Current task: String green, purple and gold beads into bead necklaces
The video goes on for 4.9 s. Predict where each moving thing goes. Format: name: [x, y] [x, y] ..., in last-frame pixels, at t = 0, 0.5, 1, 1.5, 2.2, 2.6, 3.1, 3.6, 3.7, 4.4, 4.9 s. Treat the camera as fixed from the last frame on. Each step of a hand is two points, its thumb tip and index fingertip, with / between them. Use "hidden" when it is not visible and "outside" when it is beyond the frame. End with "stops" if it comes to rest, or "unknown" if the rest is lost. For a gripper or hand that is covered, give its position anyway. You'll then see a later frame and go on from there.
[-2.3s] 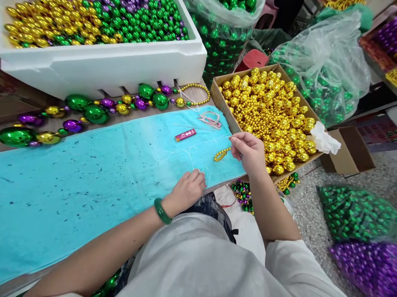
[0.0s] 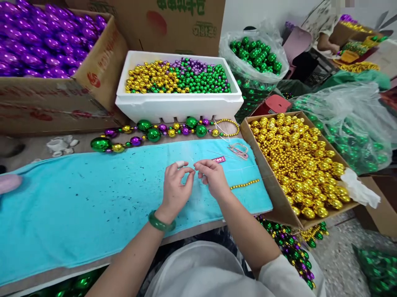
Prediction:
white thread: [194, 169] [203, 174] [208, 177] [214, 174] [258, 158] [260, 162] [253, 162] [258, 162] [261, 160] [220, 203] [175, 187]
long beading needle: hidden hidden hidden hidden hidden hidden hidden hidden hidden [181, 188] [165, 198]
left hand: [192, 172]/[195, 172] [197, 175]/[198, 174] [205, 177]/[206, 177] [210, 176]/[210, 176] [215, 165]/[210, 162] [214, 158]/[211, 157] [223, 158]/[222, 160] [238, 159]/[237, 161] [242, 153]/[244, 153] [185, 184]/[186, 182] [169, 187]/[172, 183]
right hand: [195, 165]/[195, 167] [206, 169]/[206, 173] [210, 169]/[209, 170] [216, 167]/[217, 169] [268, 154]/[266, 155] [262, 160]/[261, 161] [256, 160]/[254, 163] [259, 159]/[257, 162] [262, 158]/[261, 161] unknown

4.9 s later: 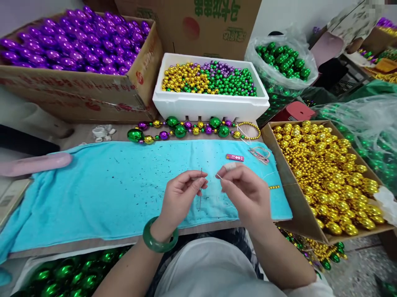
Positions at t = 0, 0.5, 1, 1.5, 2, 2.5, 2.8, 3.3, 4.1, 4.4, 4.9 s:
white thread: [221, 178] [212, 175] [212, 176] [211, 176] [213, 176] [213, 175] [211, 174] [251, 153] [255, 156] [228, 168] [215, 162]
long beading needle: [201, 188] [204, 188] [207, 183] [208, 183] [209, 184] [210, 183] [210, 184] [211, 164] [226, 161] [198, 157] [200, 160]
left hand: [206, 179]/[207, 176] [211, 178]/[211, 176] [211, 179]/[211, 177] [210, 180]/[212, 178] [211, 179]/[213, 178] [212, 180]/[214, 178] [211, 181]/[217, 178] [209, 168]/[214, 164] [227, 162]/[225, 160] [228, 164]/[226, 166] [223, 163]/[220, 163]
right hand: [225, 183]/[225, 191] [211, 178]/[213, 180] [212, 180]/[215, 183] [212, 180]/[214, 182] [214, 180]/[216, 183] [213, 178]/[215, 180] [213, 175]/[213, 176] [288, 142]/[286, 147] [299, 152]/[302, 151] [249, 168]/[243, 157] [222, 162]/[220, 163]

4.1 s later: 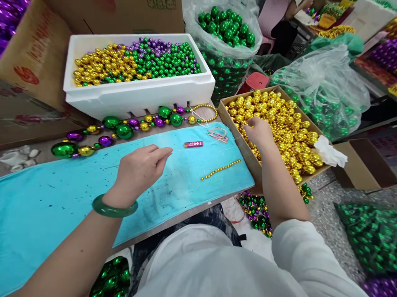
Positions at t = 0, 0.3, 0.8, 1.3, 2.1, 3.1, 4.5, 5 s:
white thread: [208, 139] [186, 157] [174, 154] [203, 152] hidden [186, 166] [186, 166] hidden
long beading needle: [171, 152] [135, 158] [143, 159] [149, 160] [162, 157] stops
handful of gold oval beads: hidden hidden hidden hidden hidden hidden [273, 151] [242, 131]
left hand: [167, 154]/[170, 152] [172, 155]/[176, 157] [171, 154]/[173, 155] [180, 158]/[180, 161] [227, 148]/[233, 145] [292, 179]/[296, 178] [268, 155]/[266, 150] [226, 135]/[227, 126]
right hand: [246, 124]/[248, 122] [186, 154]/[181, 144] [175, 154]/[173, 155] [231, 145]/[229, 141] [261, 154]/[264, 153] [333, 160]/[317, 163] [276, 137]/[276, 145] [247, 117]/[235, 123]

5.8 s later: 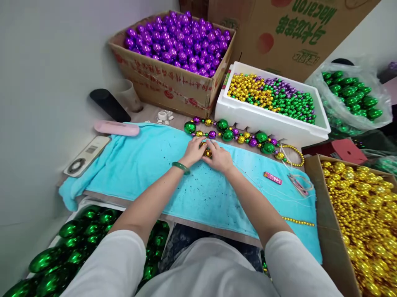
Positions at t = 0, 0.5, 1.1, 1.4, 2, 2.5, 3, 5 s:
large green oval bead: hidden hidden hidden hidden hidden [127, 239] [185, 158] [195, 140]
large green oval bead: hidden hidden hidden hidden hidden hidden [139, 243] [190, 152]
left hand: [205, 144]/[206, 138] [129, 168]/[133, 162] outside/[106, 284] [125, 296]/[127, 273] [148, 267]/[141, 247] [157, 248]/[154, 245] [140, 244]/[140, 228] [113, 240]/[98, 230]
right hand: [202, 155]/[206, 141] [189, 181]/[187, 172] [154, 244]/[150, 233] [157, 251]/[141, 234] [150, 241]/[142, 229] [128, 249]/[130, 225] [185, 166]/[186, 150] [199, 181]/[205, 160]

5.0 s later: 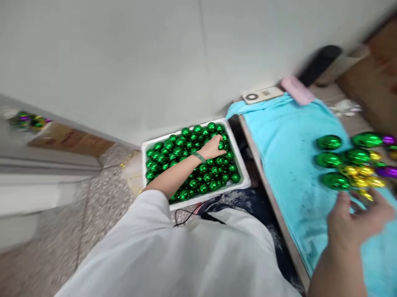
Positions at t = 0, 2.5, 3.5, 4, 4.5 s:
left hand: [224, 153]/[222, 141] outside [375, 201]/outside outside unknown
right hand: [325, 189]/[363, 184] [322, 224]/[322, 219] [332, 228]/[326, 220] [325, 226]/[325, 221] [322, 225]/[324, 219]

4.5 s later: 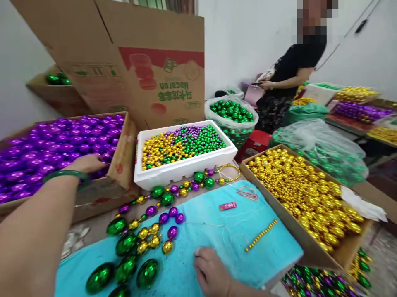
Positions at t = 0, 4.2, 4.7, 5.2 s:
handful of small green beads: hidden [200, 144] [194, 209] [198, 215]
right hand: [199, 272]/[193, 270] [199, 142]/[198, 141] [195, 211]/[192, 208] [199, 199]/[196, 198]

